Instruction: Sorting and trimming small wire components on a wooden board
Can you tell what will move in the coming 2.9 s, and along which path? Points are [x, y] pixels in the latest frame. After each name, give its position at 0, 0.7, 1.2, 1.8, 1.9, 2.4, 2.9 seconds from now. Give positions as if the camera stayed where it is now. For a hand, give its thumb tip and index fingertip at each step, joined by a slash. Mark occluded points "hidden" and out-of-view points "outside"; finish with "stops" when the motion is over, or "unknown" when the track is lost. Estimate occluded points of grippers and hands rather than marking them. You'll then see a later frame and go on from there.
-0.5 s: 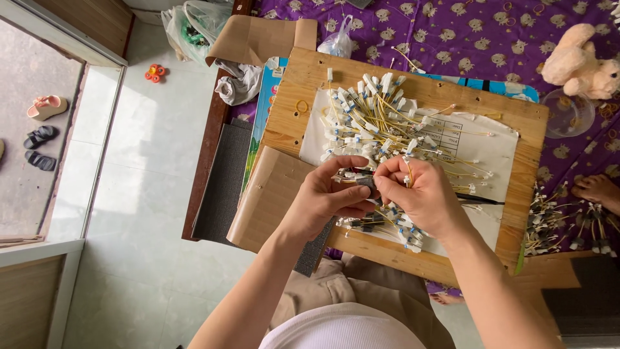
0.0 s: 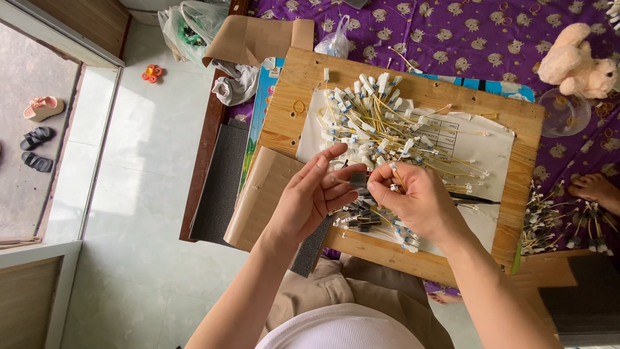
yellow wire with black foam-wrapped connector: [368, 184] [357, 191] [339, 209] stops
thin yellow wires with small white plugs: [396, 178] [436, 169] [392, 184] [399, 196] [414, 188] [372, 180] [371, 178]
left hand: [325, 159]/[345, 147] [365, 202]/[358, 178] [379, 212]/[376, 197] [357, 212]/[357, 204] [361, 209]/[358, 203] [312, 198]/[308, 193] [319, 209]/[321, 200]
right hand: [368, 185]/[367, 188] [417, 150]/[399, 154] [382, 181]/[374, 172] [394, 190]/[382, 186] [402, 177]/[391, 167] [359, 171]/[354, 169] [365, 179]/[361, 168]

